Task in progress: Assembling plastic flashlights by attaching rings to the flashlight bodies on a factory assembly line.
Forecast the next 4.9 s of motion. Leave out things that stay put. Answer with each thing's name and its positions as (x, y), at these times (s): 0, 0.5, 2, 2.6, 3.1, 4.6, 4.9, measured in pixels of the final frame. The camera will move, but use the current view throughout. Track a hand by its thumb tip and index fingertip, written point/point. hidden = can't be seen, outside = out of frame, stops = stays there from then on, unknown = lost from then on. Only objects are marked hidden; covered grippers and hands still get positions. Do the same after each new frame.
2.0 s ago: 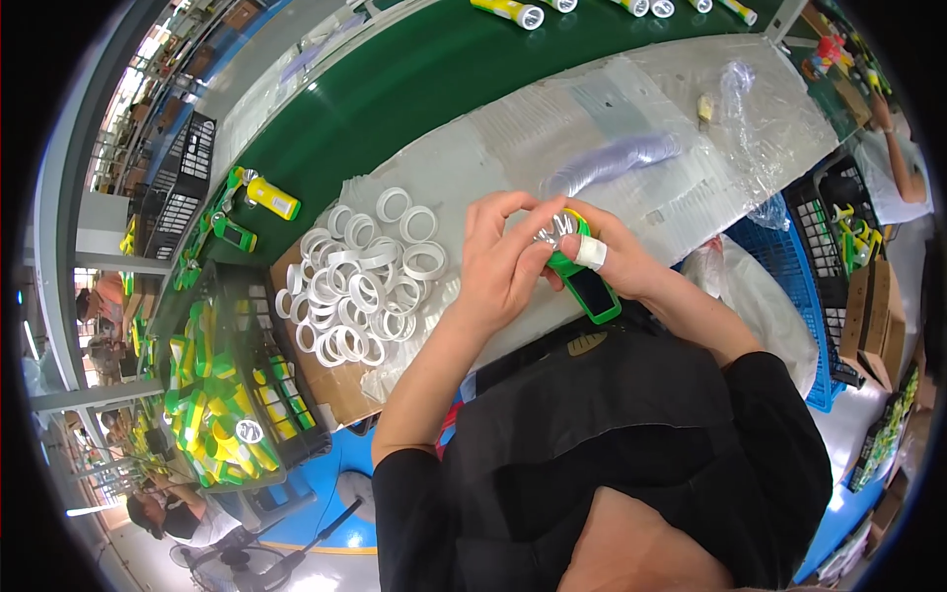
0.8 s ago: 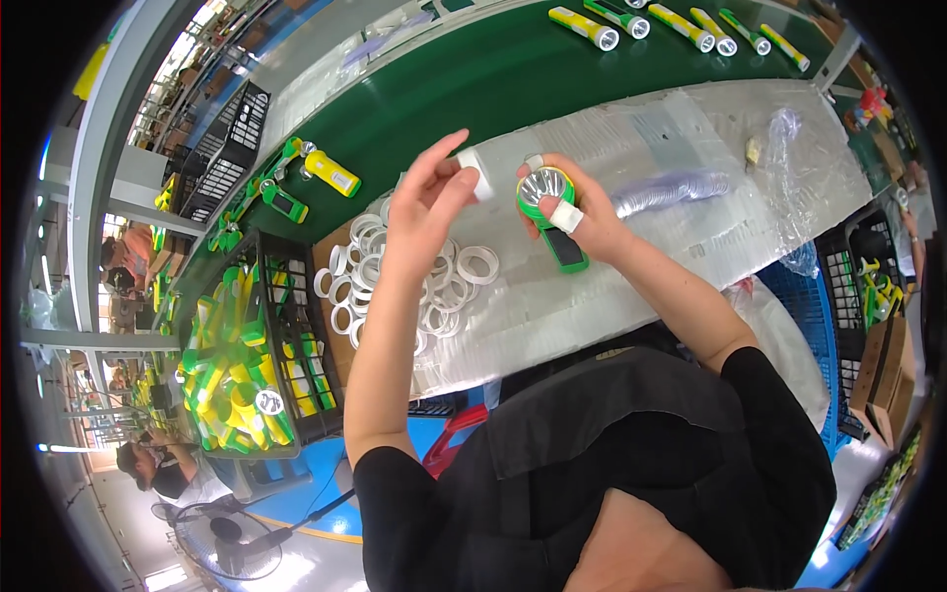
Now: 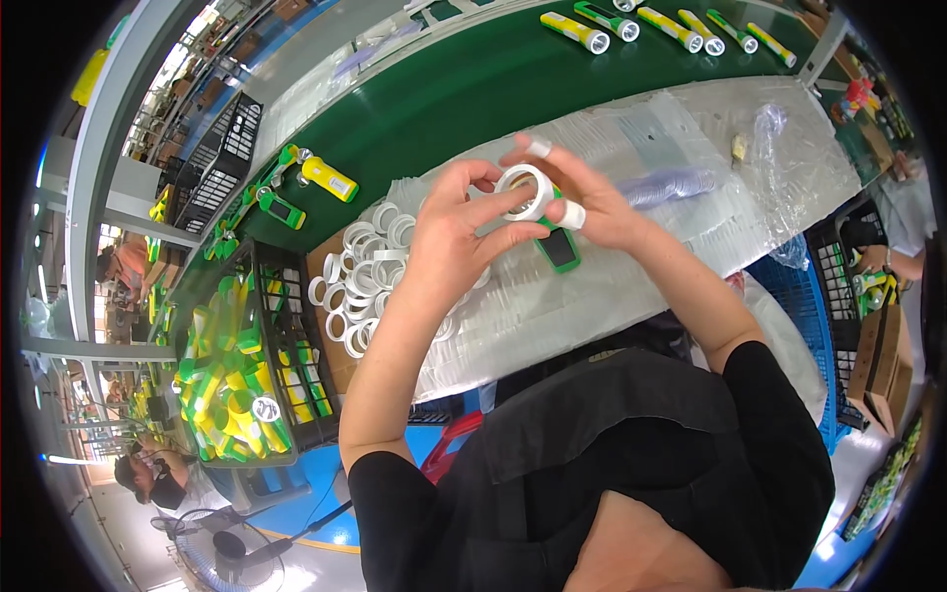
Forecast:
green and yellow flashlight: (552, 234) (571, 235) (479, 78) (579, 26) stops
green and yellow flashlight: (327, 178) (327, 178) (327, 178) (469, 123) (601, 264) (603, 302) (557, 239)
white plastic ring: (522, 192) (577, 187) (530, 53) (597, 37) stops
left hand: (531, 230)/(525, 194) (594, 223)/(575, 184) (425, 110)/(387, 90) (498, 130)/(447, 93) (528, 150)/(576, 156) (567, 264)/(588, 237) (519, 192)/(512, 156)
right hand: (539, 207)/(520, 149) (607, 204)/(594, 177) (522, 49)/(525, 45) (495, 81)/(492, 102) (593, 230)/(556, 220) (568, 261)/(548, 255) (544, 193)/(523, 182)

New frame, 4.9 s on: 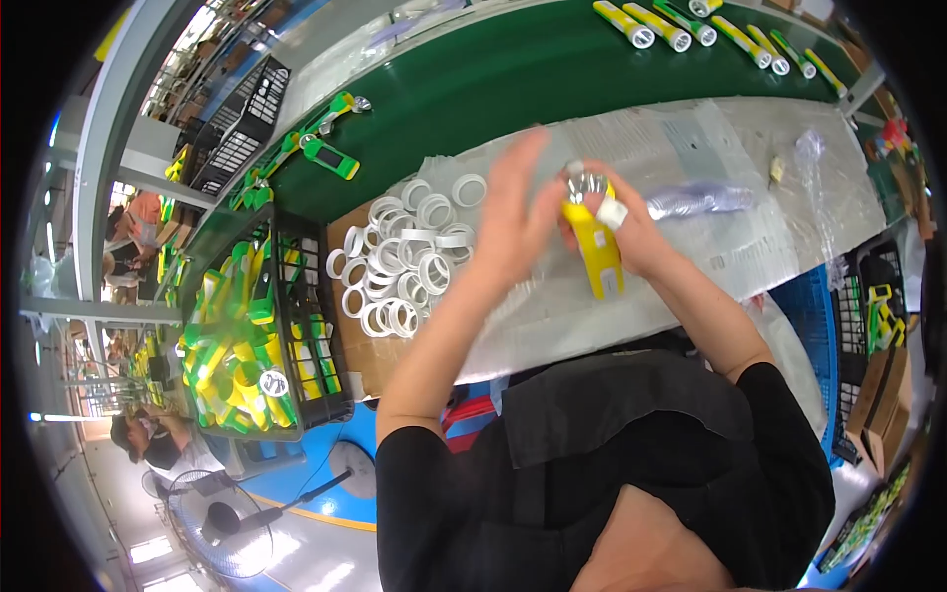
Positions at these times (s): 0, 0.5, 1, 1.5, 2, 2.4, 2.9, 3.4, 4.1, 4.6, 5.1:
green and yellow flashlight: (595, 240) (583, 208) (603, 220) (620, 232) (622, 237) (628, 248) (623, 247) (611, 247) (611, 246) (612, 241) (575, 132)
white plastic ring: hidden (529, 144) (563, 171) (604, 170) (610, 171) (611, 171) (606, 168) (600, 167) (599, 165) (603, 158) (599, 119)
left hand: (559, 187)/(555, 148) (533, 169)/(511, 135) (576, 213)/(572, 171) (619, 208)/(609, 168) (622, 207)/(611, 173) (627, 204)/(616, 167) (620, 205)/(609, 166) (622, 198)/(612, 166) (620, 202)/(608, 168) (618, 198)/(604, 159) (602, 172)/(578, 127)
right hand: (586, 192)/(562, 176) (563, 179)/(549, 154) (602, 177)/(577, 121) (649, 185)/(630, 163) (633, 199)/(627, 148) (622, 221)/(631, 160) (600, 177)/(624, 140) (605, 180)/(622, 153) (605, 189)/(639, 140) (599, 183)/(617, 146) (591, 124)/(579, 107)

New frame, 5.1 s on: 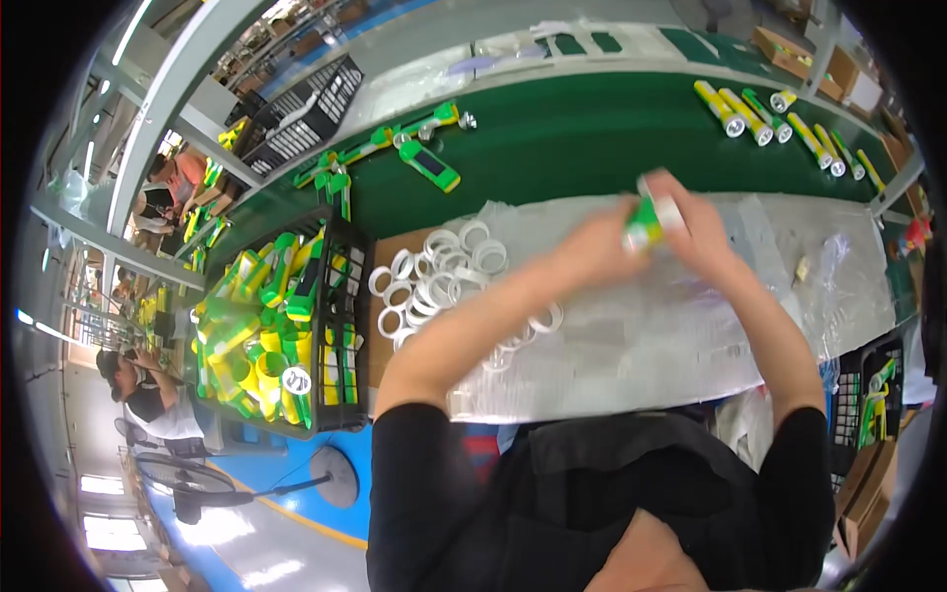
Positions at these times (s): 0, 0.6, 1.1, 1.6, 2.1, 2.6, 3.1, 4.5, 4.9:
green and yellow flashlight: (647, 222) (676, 105) (709, 119) stops
green and yellow flashlight: (429, 166) (449, 159) (691, 281) (699, 392) (729, 386) (694, 388) (652, 383) (657, 308) (666, 314)
white plastic ring: (658, 204) (697, 165) (724, 137) stops
left hand: (654, 256)/(640, 209) (470, 163)/(460, 163) (629, 253)/(628, 226) (671, 334)/(678, 332) (664, 302)/(671, 266) (656, 341)/(673, 313) (627, 334)/(651, 311) (617, 282)/(609, 261) (624, 298)/(631, 265)
right hand: (655, 211)/(646, 192) (679, 126)/(689, 110) (670, 246)/(647, 237) (659, 338)/(644, 309) (722, 326)/(695, 311) (673, 337)/(643, 321) (636, 326)/(613, 314) (632, 285)/(616, 248) (646, 282)/(635, 235)

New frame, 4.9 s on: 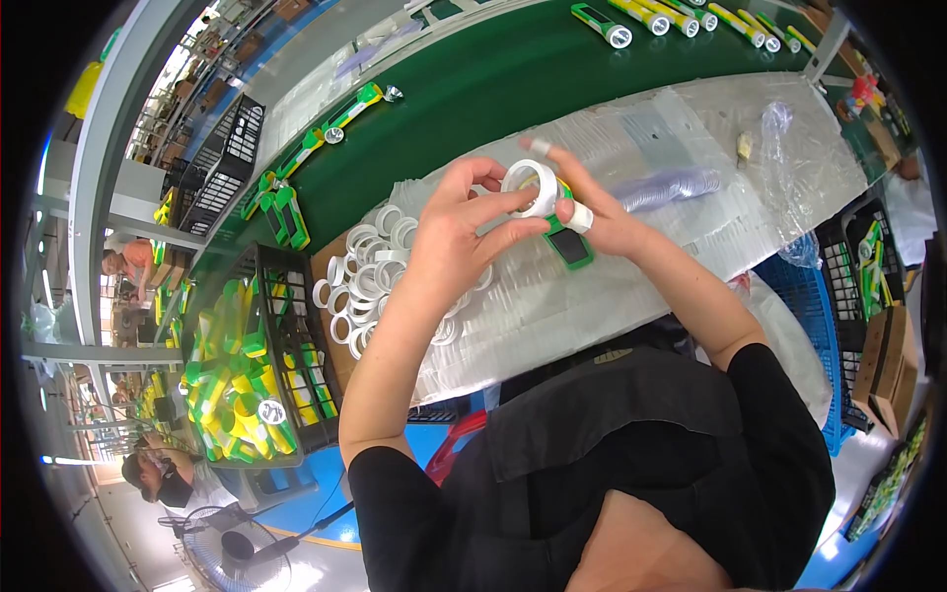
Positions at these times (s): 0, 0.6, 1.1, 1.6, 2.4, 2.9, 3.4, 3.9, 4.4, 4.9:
green and yellow flashlight: (562, 229) (586, 233) (581, 230) (574, 231) (511, 104) (547, 27) (565, 26) stops
green and yellow flashlight: (357, 105) (357, 105) (357, 105) (357, 105) (357, 105) (369, 97) (507, 115) (610, 289) (638, 306) (675, 286)
white plastic ring: (528, 189) (594, 185) (578, 176) (576, 170) (534, 83) (574, 39) (588, 36) stops
left hand: (536, 229)/(530, 192) (609, 218)/(590, 182) (598, 209)/(578, 177) (593, 207)/(575, 175) (515, 134)/(488, 86) (371, 108)/(367, 95) (533, 170)/(510, 144) (580, 216)/(584, 184) (615, 257)/(623, 218) (601, 219)/(596, 181)
right hand: (550, 204)/(530, 161) (634, 196)/(598, 168) (581, 199)/(596, 144) (574, 189)/(588, 148) (531, 73)/(525, 68) (567, 37)/(568, 21) (518, 103)/(517, 103) (585, 285)/(556, 264) (604, 261)/(590, 236) (652, 238)/(626, 227)

